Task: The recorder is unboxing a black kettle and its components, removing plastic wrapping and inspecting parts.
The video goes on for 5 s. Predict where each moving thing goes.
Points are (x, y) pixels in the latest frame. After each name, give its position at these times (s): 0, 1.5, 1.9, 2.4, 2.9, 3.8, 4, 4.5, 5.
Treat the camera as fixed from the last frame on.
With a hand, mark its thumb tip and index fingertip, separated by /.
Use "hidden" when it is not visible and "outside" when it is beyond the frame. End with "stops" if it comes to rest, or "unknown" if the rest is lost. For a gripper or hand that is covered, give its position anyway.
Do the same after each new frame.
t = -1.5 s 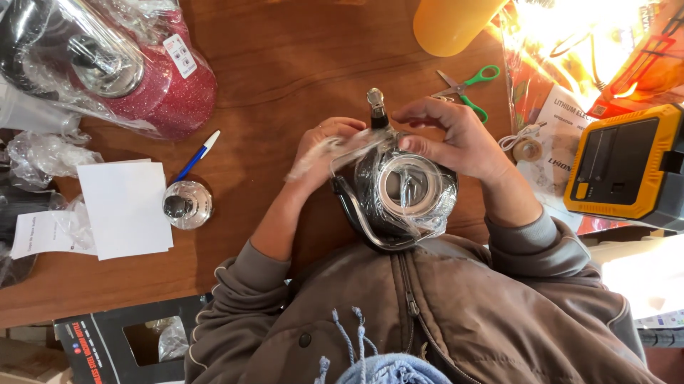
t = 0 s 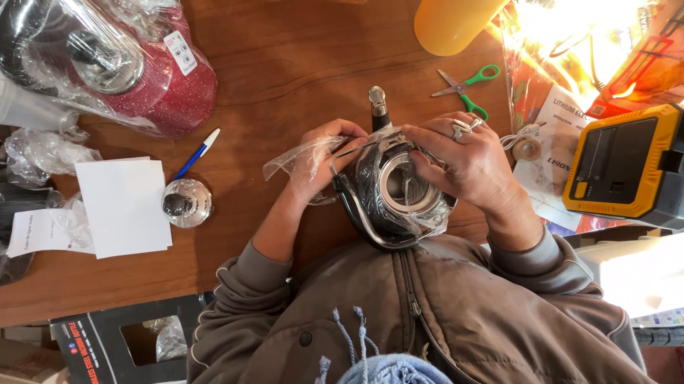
left hand: (365, 142)/(363, 137) (376, 135)/(372, 130) (375, 132)/(372, 128) (372, 126)/(369, 125) (371, 125)/(369, 124) (366, 139)/(368, 120) (365, 156)/(367, 122) (367, 167)/(362, 147) (355, 173)/(353, 150)
right hand: (417, 154)/(407, 131) (429, 164)/(415, 159) (416, 142)/(411, 127) (406, 142)/(401, 133) (416, 131)/(417, 124) (400, 136)/(397, 124) (397, 138)/(390, 126) (398, 142)/(392, 131) (403, 160)/(400, 147)

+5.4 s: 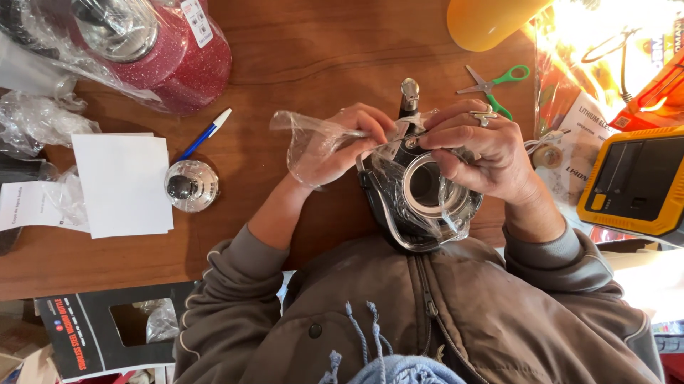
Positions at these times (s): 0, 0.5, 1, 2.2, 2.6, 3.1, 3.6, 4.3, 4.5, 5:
black kettle: (421, 192) (424, 196) (424, 196) (424, 183) (424, 183) (422, 182) (425, 179) (418, 180) (422, 179) (431, 155)
clear plastic wrap: (383, 169) (395, 178) (390, 164) (416, 159) (414, 159) (415, 160) (422, 159) (394, 161) (382, 137) (400, 149)
metal tea infuser: (434, 187) (439, 193) (439, 191) (430, 180) (430, 180) (429, 178) (433, 177) (429, 176) (431, 175) (442, 147)
left hand: (374, 143)/(377, 137) (396, 147)/(400, 145) (383, 108)/(385, 110) (437, 128)/(453, 121) (423, 111)/(441, 114) (401, 119)/(415, 120) (399, 119)/(415, 112) (394, 115)/(395, 101) (327, 57)/(319, 26) (342, 82)/(311, 30)
right hand: (433, 154)/(432, 146) (437, 161)/(433, 157) (435, 161)/(438, 148) (467, 131)/(502, 88) (469, 130)/(503, 86) (481, 100)/(509, 70) (463, 97)/(474, 84) (452, 229)/(441, 178) (441, 252)/(442, 212) (475, 187)/(465, 179)

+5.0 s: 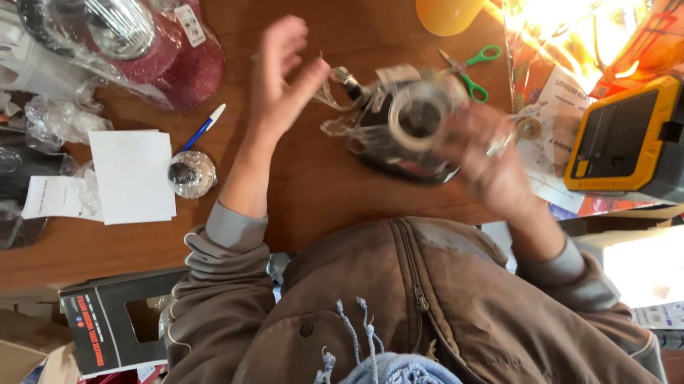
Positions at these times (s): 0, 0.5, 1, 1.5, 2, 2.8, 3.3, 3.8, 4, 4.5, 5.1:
black kettle: (408, 126) (434, 100) (401, 120) (417, 91) (401, 122) (389, 120) (396, 125) (395, 119) (399, 119) (404, 120) (398, 117)
clear plastic wrap: (379, 123) (416, 114) (389, 117) (413, 83) (418, 130) (416, 141) (431, 137) (429, 125) (439, 111) (419, 115) (415, 123)
metal tea infuser: (418, 117) (430, 84) hidden hidden hidden hidden hidden hidden hidden hidden hidden
left hand: (318, 61)/(287, 16) (379, 160)/(376, 113) (347, 85)/(337, 86) (382, 51)/(369, 64) (382, 54)/(373, 82) (383, 100)/(391, 71) (385, 110)/(394, 95) (385, 110)/(390, 91) (382, 112)/(391, 87) (380, 97)/(384, 93) (367, 105)/(357, 111)
right hand: (455, 155)/(443, 147) (460, 146)/(491, 90) (473, 65)/(452, 55) (436, 96)/(461, 23) (458, 103)/(450, 64) (420, 142)/(444, 126) (444, 125)/(449, 120) (440, 135)/(459, 120) (455, 73)/(468, 65) (352, 27)/(363, 16) (408, 43)/(419, 36)

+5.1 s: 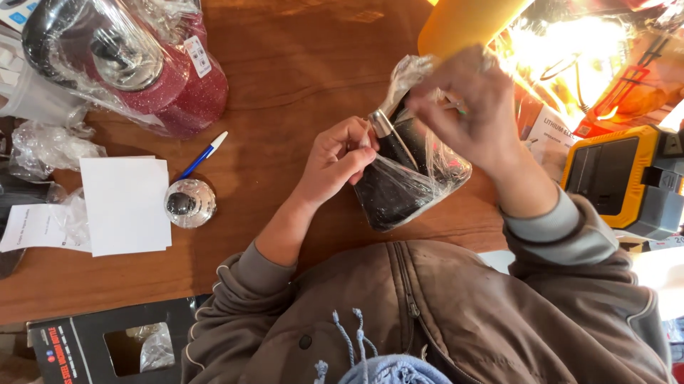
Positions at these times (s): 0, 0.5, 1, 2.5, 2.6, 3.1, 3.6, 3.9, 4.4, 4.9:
black kettle: (407, 174) (408, 171) (407, 171) (451, 177) (448, 176) (436, 156) (436, 156) (436, 156) (396, 138) (396, 139)
clear plastic wrap: (417, 171) (403, 177) (381, 172) (419, 195) (421, 193) (421, 193) (401, 181) (401, 182) (386, 181) (387, 186)
left hand: (371, 151)/(361, 156) (361, 161)/(356, 155) (294, 176)/(278, 179) (395, 183)/(381, 174) (395, 185)/(380, 179) (374, 197)/(367, 191) (321, 192)/(311, 189) (321, 196)/(311, 188) (352, 189)/(356, 184) (334, 189)/(338, 184)
right hand: (413, 99)/(423, 94) (417, 168)/(417, 150) (418, 161)/(416, 143) (448, 185)/(418, 161) (453, 182)/(427, 164) (459, 190)/(462, 185) (494, 170)/(498, 170) (496, 169)/(497, 166) (416, 190)/(403, 192) (430, 213)/(415, 207)

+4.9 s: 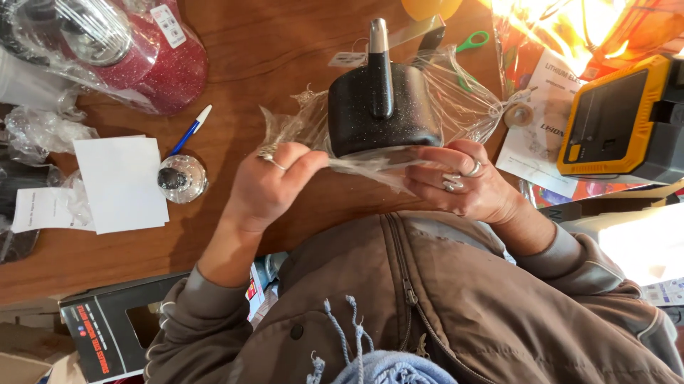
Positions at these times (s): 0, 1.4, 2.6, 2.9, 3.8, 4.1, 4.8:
black kettle: (382, 109) (447, 110) (452, 156) (419, 142) (397, 165) (402, 165) (393, 155)
clear plastic wrap: (374, 160) (336, 138) (299, 135) (284, 91) (329, 103) stops
metal tea infuser: hidden hidden (427, 128) (412, 116) (394, 162) (400, 164) (395, 153)
left hand: (320, 167)/(322, 161) (412, 186)/(394, 103) (271, 131)/(272, 130) (267, 101)/(263, 82) (378, 152)/(387, 102) (380, 155)/(397, 114) (346, 122)/(327, 109)
right hand: (423, 185)/(407, 180) (514, 103)/(522, 86) (511, 116)/(494, 96) (484, 137)/(483, 112) (485, 83)/(440, 77) (486, 81)/(436, 57) (458, 127)/(477, 93)

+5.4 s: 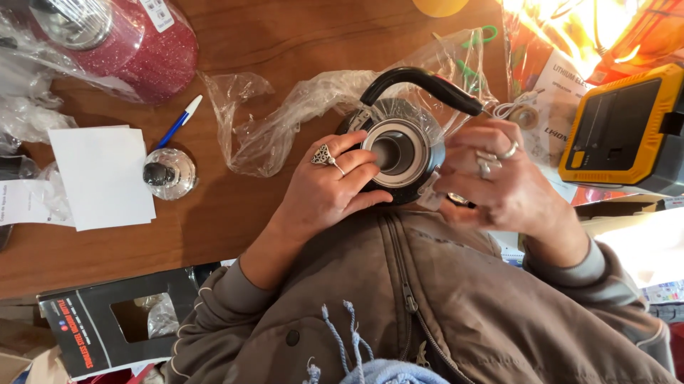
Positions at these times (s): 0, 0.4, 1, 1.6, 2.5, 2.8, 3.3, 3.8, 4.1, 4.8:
clear plastic wrap: (315, 107) (315, 107) (315, 107) (315, 107) (315, 107) (315, 107) (336, 99) (287, 30) (354, 97) (410, 88)
metal tea infuser: (393, 153) (397, 153) (399, 153) (396, 151) (415, 134) (564, 69) (494, 69) (474, 109) hidden hidden
left hand: (388, 197)/(373, 168) (400, 199)/(387, 174) (400, 199)/(389, 174) (407, 205)/(356, 120) (410, 205)/(353, 107) (399, 215)/(345, 104) (326, 109)/(322, 78) outside outside/(291, 0) (323, 46)/(310, 65)
right hand: (442, 201)/(437, 185) (440, 228)/(455, 207) (443, 201)/(435, 168) (373, 187)/(392, 174) (403, 171)/(414, 162) (621, 97)/(605, 89) (489, 100)/(492, 90) (439, 131)/(483, 58) (457, 110)/outside (578, 128)/(500, 3)

